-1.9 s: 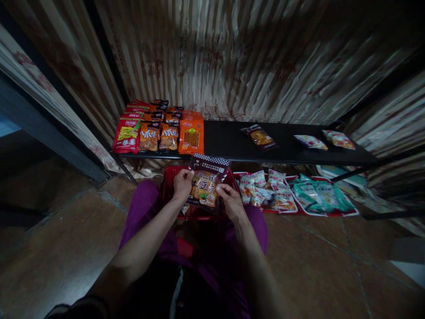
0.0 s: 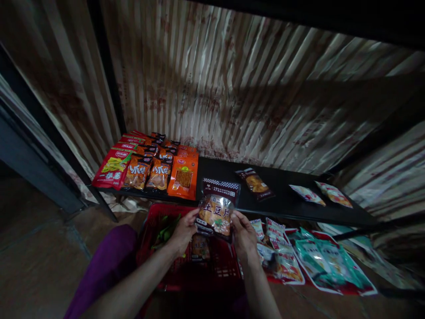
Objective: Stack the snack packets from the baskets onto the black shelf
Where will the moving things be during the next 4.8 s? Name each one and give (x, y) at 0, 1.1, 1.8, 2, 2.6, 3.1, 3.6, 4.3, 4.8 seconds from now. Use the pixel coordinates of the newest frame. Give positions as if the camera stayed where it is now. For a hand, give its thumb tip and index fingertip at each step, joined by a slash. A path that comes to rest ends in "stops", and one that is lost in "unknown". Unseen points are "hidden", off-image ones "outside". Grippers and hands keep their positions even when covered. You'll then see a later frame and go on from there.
dark brown potato slice packet with checkered top: (217, 209) (217, 192) (219, 167) (219, 165) (213, 162) (212, 162) (211, 161) stops
left hand: (202, 230)/(204, 209) (201, 210)/(203, 195) (210, 177)/(205, 165) (210, 174)/(207, 165) (211, 171)/(205, 163) (212, 172)/(206, 164) stops
right hand: (232, 215)/(234, 213) (228, 199)/(232, 201) (227, 170)/(229, 171) (227, 167)/(229, 168) unknown

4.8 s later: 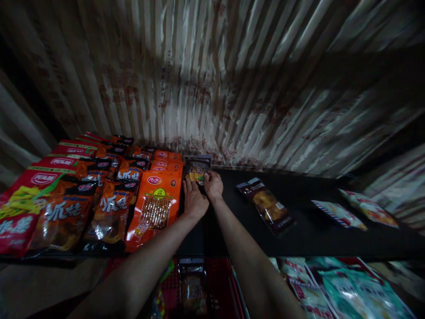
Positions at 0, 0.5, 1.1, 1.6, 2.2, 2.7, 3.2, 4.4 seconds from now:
dark brown potato slice packet with checkered top: (266, 205) (266, 205) (257, 212) (229, 240) outside hidden hidden hidden
left hand: (202, 198)/(194, 182) (204, 206)/(202, 192) (210, 241)/(216, 228) (201, 283)/(208, 274) outside unknown
right hand: (208, 174)/(207, 172) (225, 190)/(227, 180) (254, 228)/(255, 209) (250, 278)/(243, 241) unknown

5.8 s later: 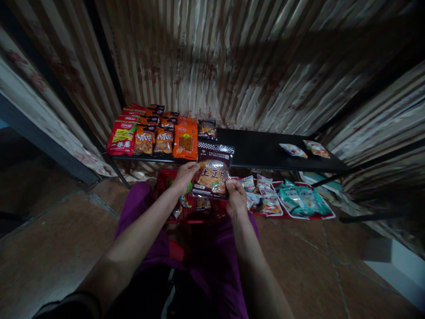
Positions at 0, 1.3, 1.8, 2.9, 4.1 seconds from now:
dark brown potato slice packet with checkered top: (212, 170) (207, 163) (208, 163) (211, 163) (201, 182)
left hand: (203, 165)/(202, 167) (191, 168)/(194, 172) (192, 168)/(195, 172) (205, 167)/(203, 157) (193, 178)/(196, 173)
right hand: (227, 182)/(229, 185) (219, 186)/(223, 185) (217, 185)/(222, 185) (212, 185)/(214, 186) (221, 176)/(219, 171)

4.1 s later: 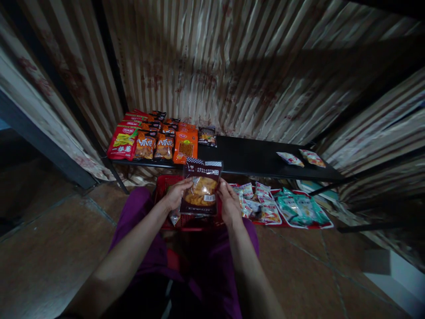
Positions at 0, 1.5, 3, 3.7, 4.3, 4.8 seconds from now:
dark brown potato slice packet with checkered top: (201, 189) (210, 190) (201, 172) (205, 182) (208, 186) (209, 187)
left hand: (193, 184)/(196, 179) (198, 193)/(200, 182) (195, 177)/(195, 168) (202, 181)/(204, 175) (206, 189)/(213, 189) (197, 188)/(195, 177)
right hand: (222, 183)/(219, 178) (225, 178)/(230, 176) (212, 193)/(221, 175) (203, 195)/(210, 178) (212, 193)/(212, 185) (215, 198)/(215, 184)

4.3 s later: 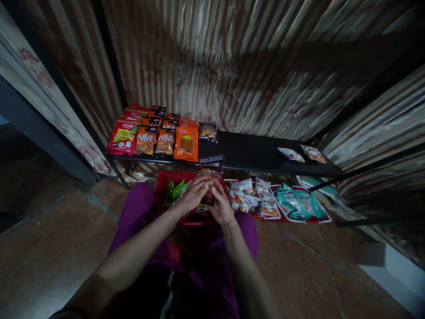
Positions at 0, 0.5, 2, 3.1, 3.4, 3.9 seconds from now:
dark brown potato slice packet with checkered top: (209, 181) (210, 183) (213, 154) (209, 146) stops
left hand: (207, 184)/(214, 184) (198, 183)/(195, 173) (205, 146)/(207, 147) (211, 149)/(208, 139) (211, 152)/(208, 141) (212, 153)/(210, 143)
right hand: (213, 188)/(213, 179) (216, 193)/(215, 179) (223, 148)/(224, 146) (219, 141)/(220, 140) (218, 142)/(221, 141) (218, 142)/(221, 138)

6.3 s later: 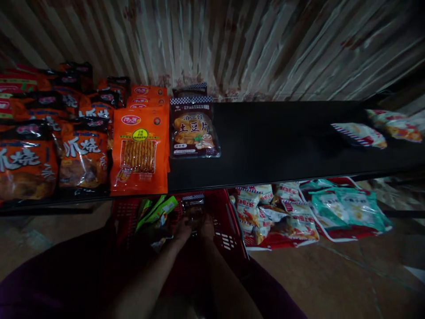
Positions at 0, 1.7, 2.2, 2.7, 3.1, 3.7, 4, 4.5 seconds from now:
dark brown potato slice packet with checkered top: (194, 215) (186, 244) (165, 288) outside outside outside outside outside
left hand: (189, 225)/(191, 220) (173, 244)/(173, 239) (142, 293)/(151, 271) outside unknown
right hand: (205, 221)/(204, 213) (205, 254)/(204, 258) outside/(192, 300) outside/(217, 302) outside unknown

